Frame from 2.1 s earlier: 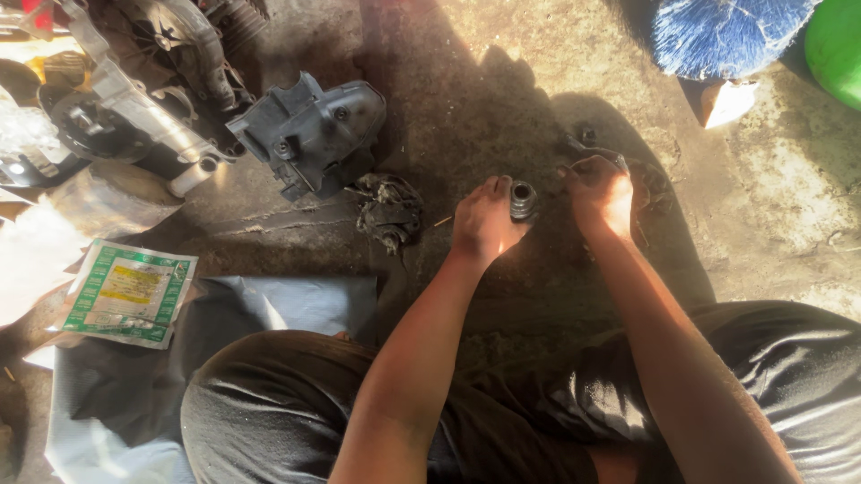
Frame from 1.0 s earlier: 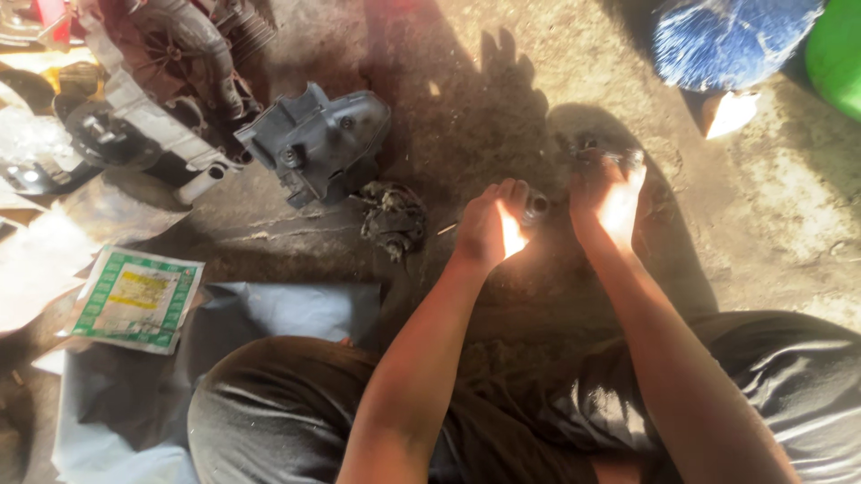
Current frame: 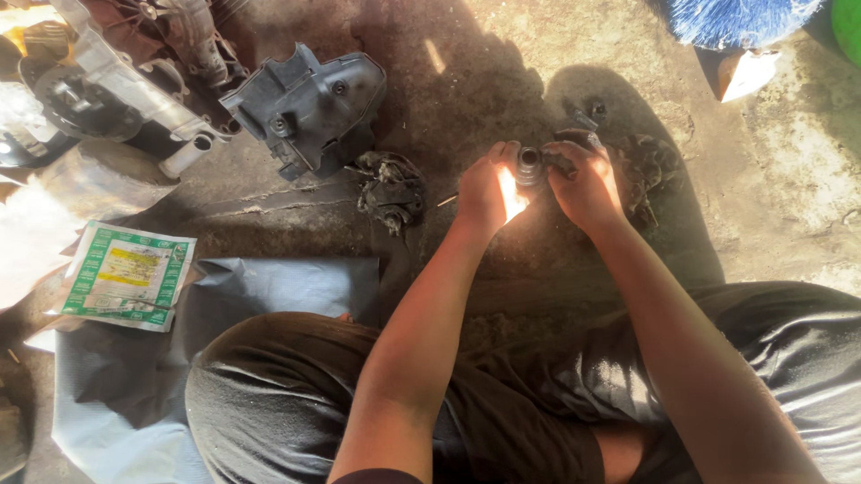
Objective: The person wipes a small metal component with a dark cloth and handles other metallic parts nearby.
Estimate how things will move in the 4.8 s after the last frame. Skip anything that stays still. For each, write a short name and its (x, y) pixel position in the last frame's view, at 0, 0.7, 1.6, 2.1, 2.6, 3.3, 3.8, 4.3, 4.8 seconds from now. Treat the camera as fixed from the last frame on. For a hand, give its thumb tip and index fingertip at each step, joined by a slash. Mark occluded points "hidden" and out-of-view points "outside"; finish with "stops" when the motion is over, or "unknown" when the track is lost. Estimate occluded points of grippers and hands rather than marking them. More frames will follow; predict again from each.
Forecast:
left hand: (506, 147)/(514, 150) (530, 185)/(516, 160) (533, 183)/(519, 151) (525, 185)/(521, 158) (503, 150)/(518, 149) (499, 152)/(514, 152) (519, 180)/(518, 167) (522, 176)/(518, 150) (536, 190)/(519, 158)
right hand: (550, 170)/(545, 147) (559, 180)/(540, 143) (562, 194)/(548, 151) (548, 173)/(518, 145) (578, 142)/(547, 131) (519, 192)/(501, 159) (538, 198)/(521, 172) (580, 179)/(566, 142) (570, 171)/(547, 141)

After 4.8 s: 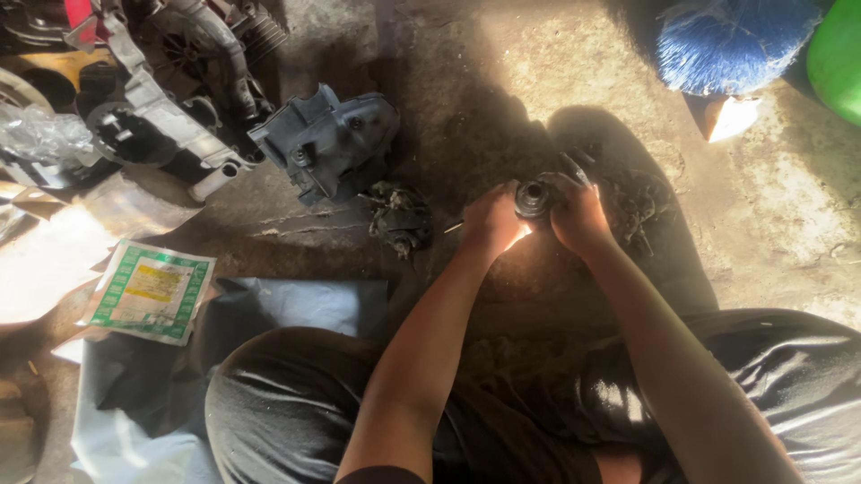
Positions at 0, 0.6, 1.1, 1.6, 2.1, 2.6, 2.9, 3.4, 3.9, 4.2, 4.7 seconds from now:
cylindrical metal component: (531, 199) (536, 199) (534, 198) (538, 196) (539, 211) (560, 223) (540, 214) (550, 198) (536, 183) (544, 193) (537, 206)
left hand: (534, 221)/(518, 192) (538, 227)/(520, 182) (539, 226)/(520, 162) (551, 215)/(541, 179) (544, 238)/(549, 162) (499, 231)/(480, 160) (547, 226)/(514, 170) (547, 180)/(549, 189) (524, 154)/(534, 171) (537, 163)/(539, 186) (538, 171)/(532, 191)
right hand: (565, 205)/(543, 178) (563, 205)/(546, 182) (666, 154)/(672, 111) (706, 168)/(702, 155) (681, 158)/(674, 146) (699, 180)/(690, 163) (658, 180)/(650, 161) (618, 175)/(604, 155) (589, 209)/(554, 183) (583, 200)/(554, 189) (576, 213)/(545, 194)

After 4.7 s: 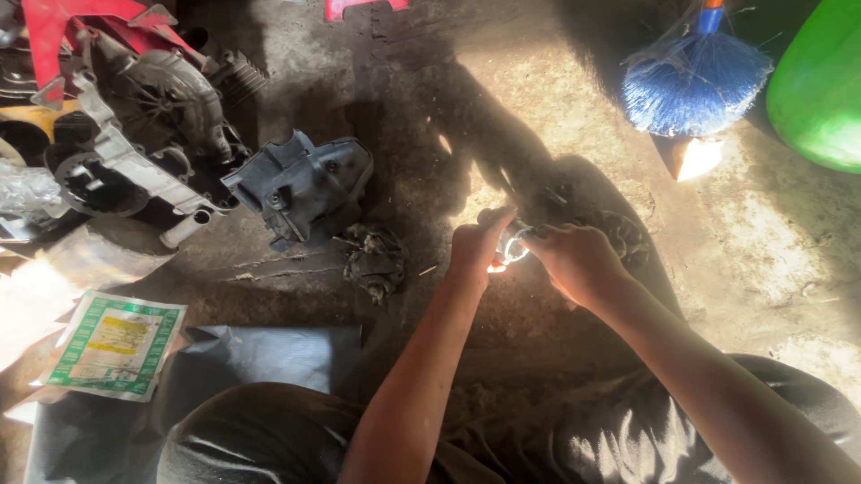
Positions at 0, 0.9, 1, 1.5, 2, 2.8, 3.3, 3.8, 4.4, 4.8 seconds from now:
cylindrical metal component: (511, 243) (505, 244) (504, 246) (501, 242) (489, 230) (495, 225) (502, 238) (473, 219) stops
left hand: (511, 208)/(507, 226) (510, 218)/(492, 234) (511, 219)/(494, 235) (507, 216)/(489, 233) (490, 204)/(483, 224) (487, 194)/(488, 217) (504, 208)/(501, 228) (479, 195)/(474, 215) (470, 196)/(463, 213) (465, 191)/(460, 206)
right hand: (550, 252)/(519, 232) (524, 251)/(527, 266) (532, 243)/(528, 252) (526, 247)/(525, 255) (532, 269)/(525, 245) (545, 250)/(528, 227) (550, 260)/(513, 229) (573, 256)/(550, 230) (625, 240)/(617, 230) (627, 236)/(625, 230)

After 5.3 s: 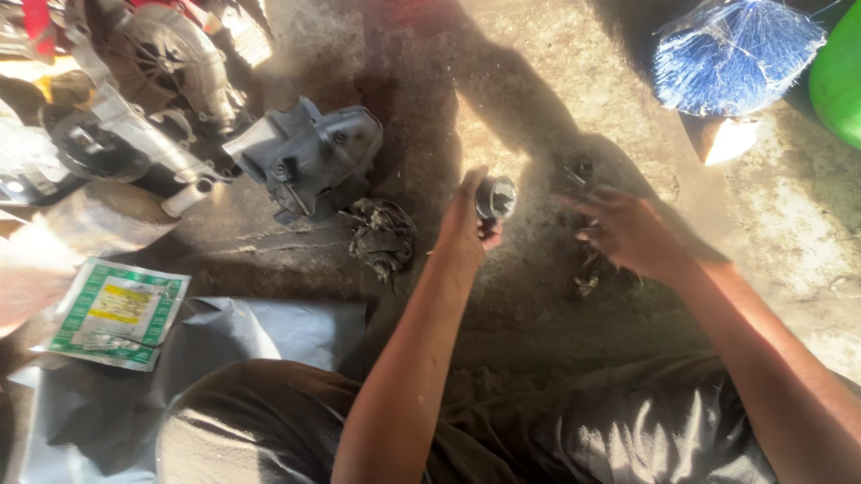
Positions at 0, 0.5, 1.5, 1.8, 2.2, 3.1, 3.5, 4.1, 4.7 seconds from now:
cylindrical metal component: (495, 198) (529, 213) (552, 206) (548, 206) (545, 209) (541, 213) (541, 208) (547, 206) (550, 207)
left hand: (483, 170)/(485, 194) (511, 185)/(526, 196) (525, 175)/(545, 185) (521, 177)/(545, 187) (517, 180)/(547, 190) (535, 187)/(539, 199) (522, 182)/(540, 194) (532, 187)/(542, 189) (540, 190)/(551, 195)
right hand: (570, 227)/(547, 188) (547, 240)/(538, 216) (577, 234)/(569, 216) (579, 238)/(568, 221) (570, 237)/(563, 221) (574, 238)/(559, 220) (553, 248)/(553, 226) (533, 262)/(537, 196) (547, 256)/(550, 199)

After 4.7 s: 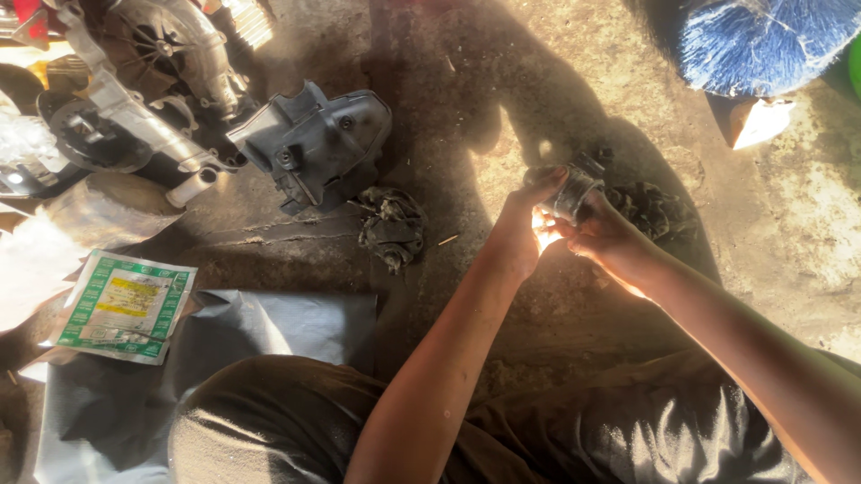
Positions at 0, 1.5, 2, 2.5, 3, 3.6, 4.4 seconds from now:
cylindrical metal component: (568, 191) (536, 175) (543, 173) (532, 173) (524, 164) (521, 172) (548, 197)
dark frayed rag: (643, 215) (643, 215) (630, 222) (618, 236) (612, 255) stops
left hand: (557, 173)/(568, 177) (526, 159)/(539, 154) (529, 159)/(538, 151) (522, 159)/(528, 151) (491, 145)/(528, 158) (484, 147)/(537, 171) (529, 167)/(545, 199)
right hand: (563, 242)/(566, 182) (635, 204)/(616, 165) (683, 211)/(640, 179) (666, 211)/(627, 195) (684, 170)/(666, 152) (652, 186)/(639, 161) (613, 213)/(563, 199)

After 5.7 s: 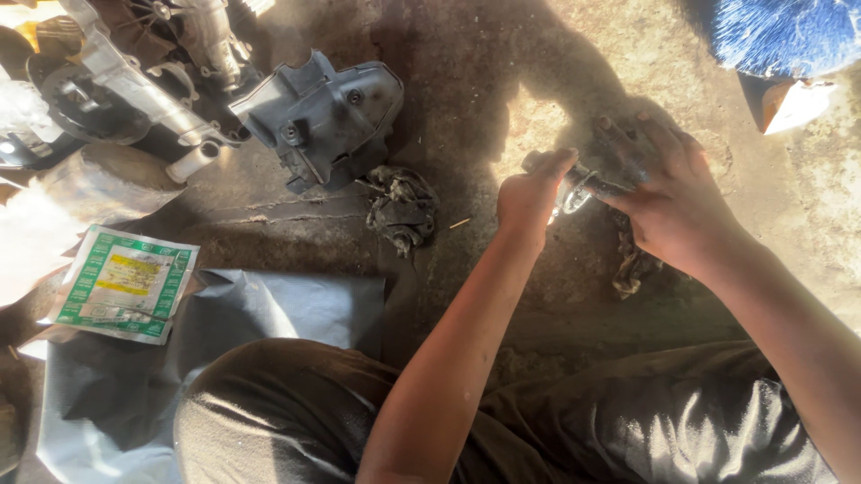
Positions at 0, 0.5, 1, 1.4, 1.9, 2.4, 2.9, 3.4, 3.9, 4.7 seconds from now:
cylindrical metal component: (565, 186) (562, 182) (562, 183) (557, 173) (562, 173) (588, 157) (593, 141) (595, 158) (597, 165) (590, 157)
left hand: (571, 154)/(558, 178) (563, 151)/(542, 176) (564, 152)/(547, 170) (552, 142)/(539, 170) (557, 145)/(562, 162) (584, 145)/(592, 135) (601, 170)/(591, 106) (593, 196)/(598, 129) (594, 194)/(601, 133) (613, 164)/(583, 153)
right hand: (634, 217)/(585, 190) (637, 208)/(588, 189) (631, 210)/(588, 191) (640, 206)/(584, 178) (632, 212)/(584, 177) (629, 203)/(593, 154) (628, 209)/(628, 121) (637, 192)/(628, 178) (657, 193)/(646, 142) (654, 199)/(644, 142)

